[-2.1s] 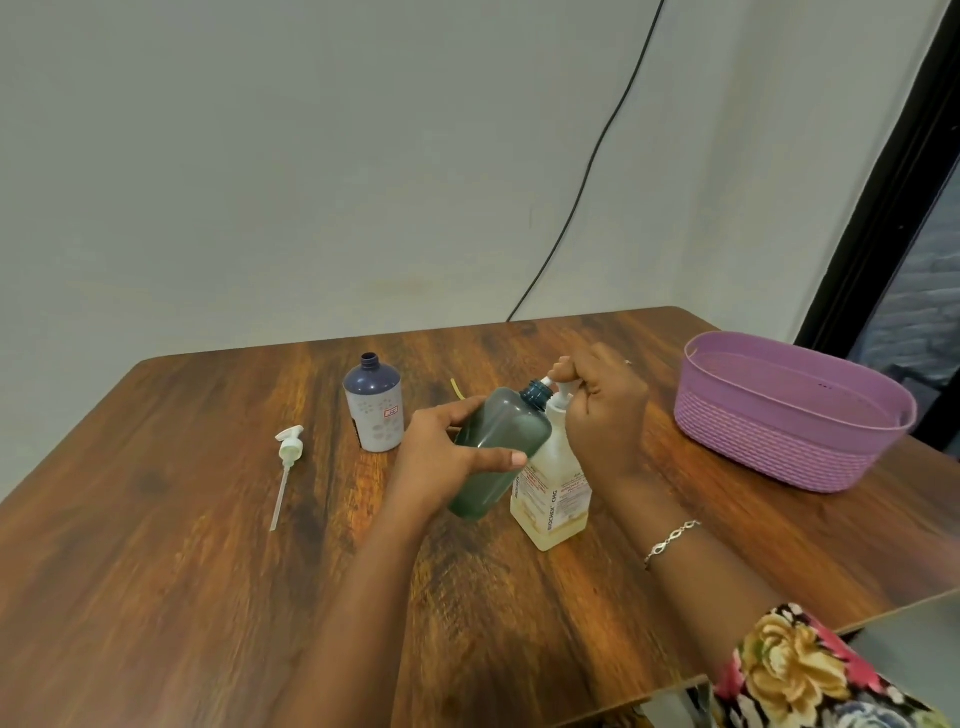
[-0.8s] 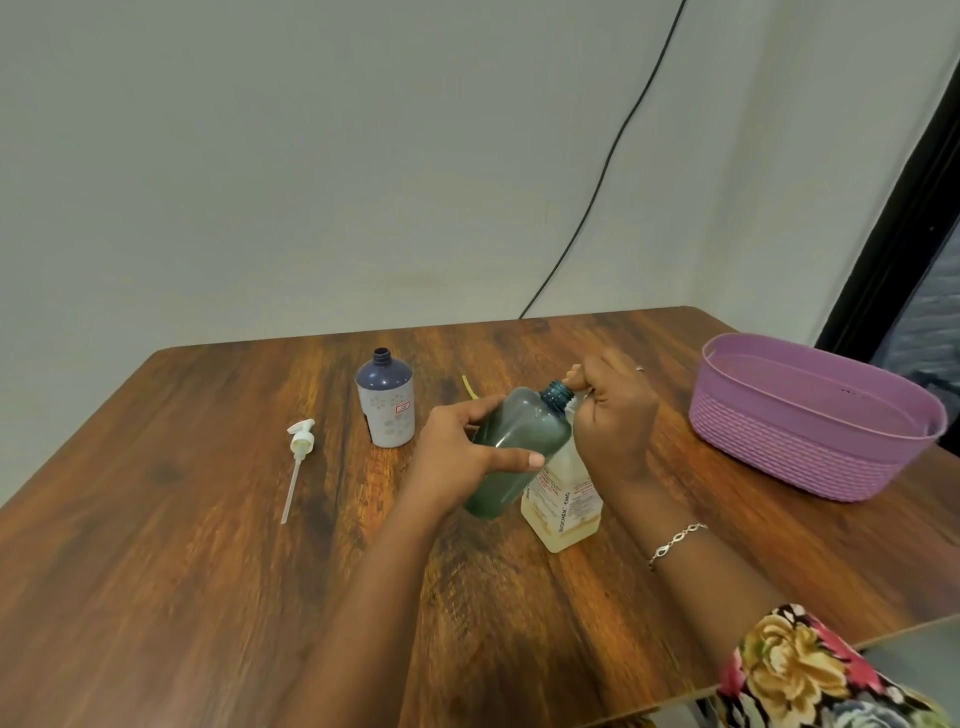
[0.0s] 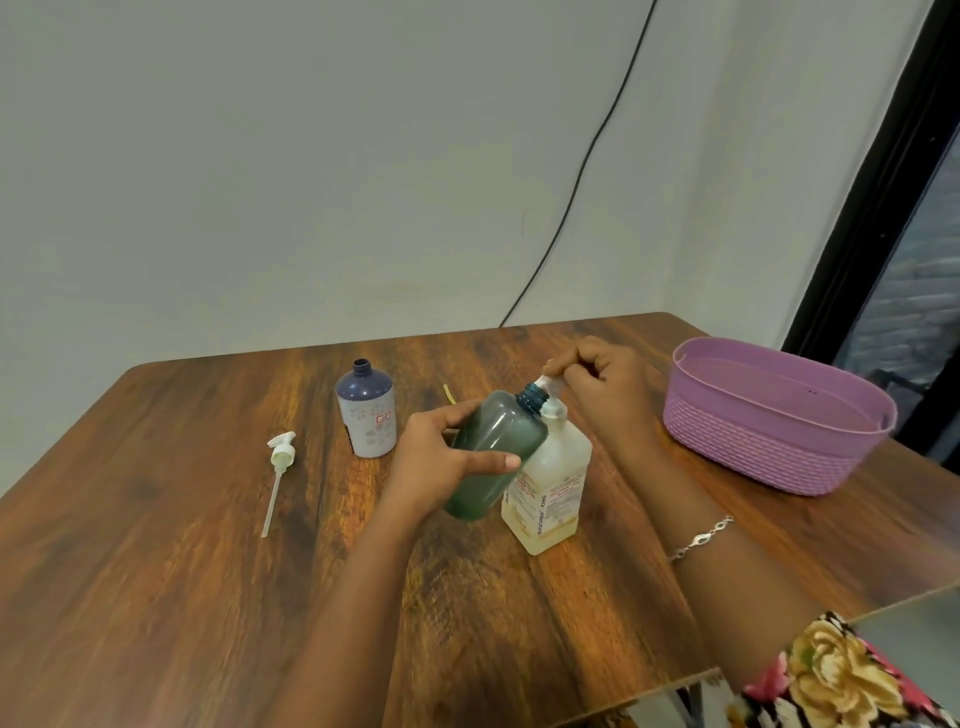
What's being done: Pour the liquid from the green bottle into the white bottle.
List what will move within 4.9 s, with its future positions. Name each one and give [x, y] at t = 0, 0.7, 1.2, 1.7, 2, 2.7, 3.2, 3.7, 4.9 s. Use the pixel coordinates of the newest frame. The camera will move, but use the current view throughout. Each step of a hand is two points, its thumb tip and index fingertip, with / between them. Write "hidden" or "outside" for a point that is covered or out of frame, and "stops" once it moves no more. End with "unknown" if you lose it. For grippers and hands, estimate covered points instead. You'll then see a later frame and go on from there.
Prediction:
right hand: [569, 364]/[544, 371] [549, 385]/[548, 379] [545, 377]/[547, 375] [541, 376]/[547, 376] [540, 375]/[552, 372] [539, 373]/[544, 370] stops

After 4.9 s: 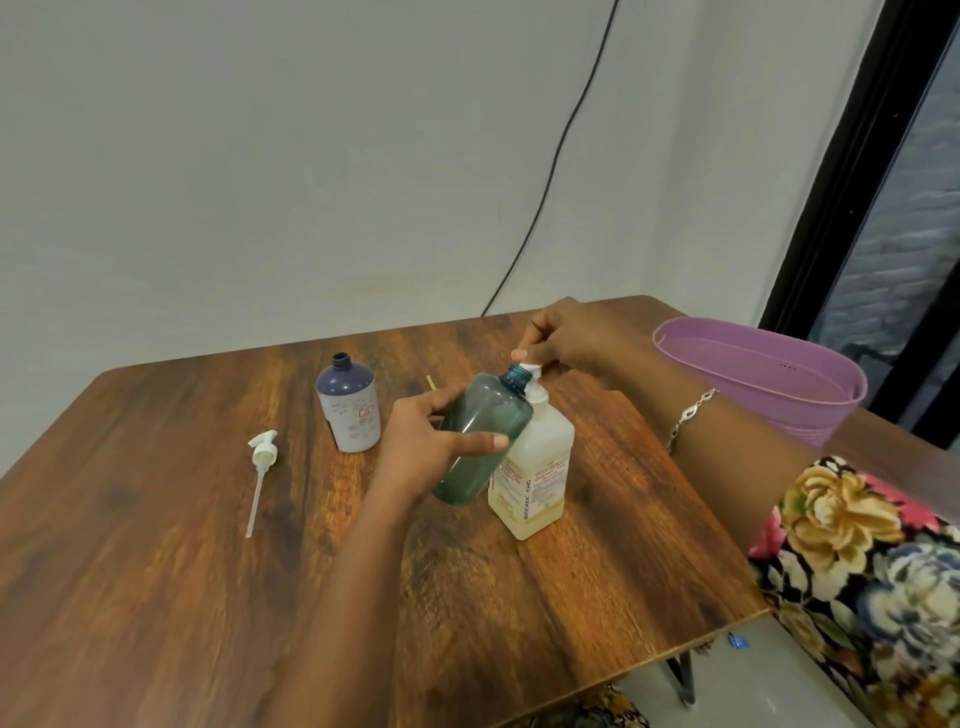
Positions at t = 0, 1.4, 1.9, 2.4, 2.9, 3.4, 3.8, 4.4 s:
right hand: [513, 357]/[522, 358] [515, 352]/[524, 355] [514, 343]/[520, 352] [509, 354]/[514, 356] [524, 344]/[529, 352] [527, 360]/[527, 356] [527, 366]/[522, 361] [524, 374]/[524, 374]

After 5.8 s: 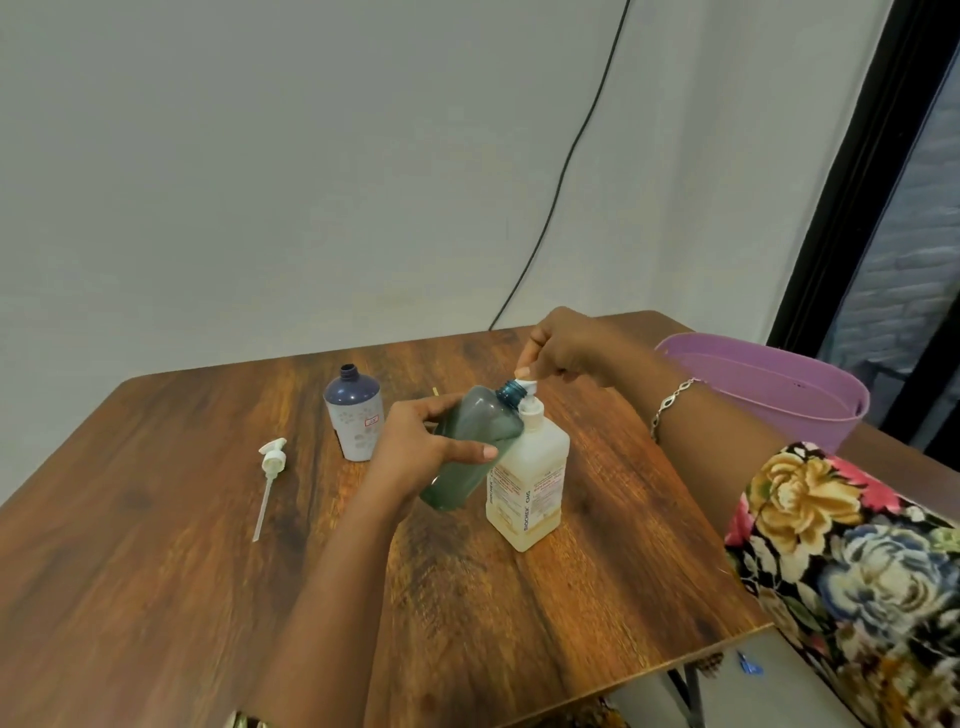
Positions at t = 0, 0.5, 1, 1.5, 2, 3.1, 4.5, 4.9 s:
right hand: [523, 377]/[522, 376] [522, 378]/[522, 375] [519, 377]/[522, 375] [522, 370]/[522, 368] [523, 375]/[523, 372] [506, 377]/[528, 382] [508, 361]/[526, 368] [507, 364]/[525, 371]

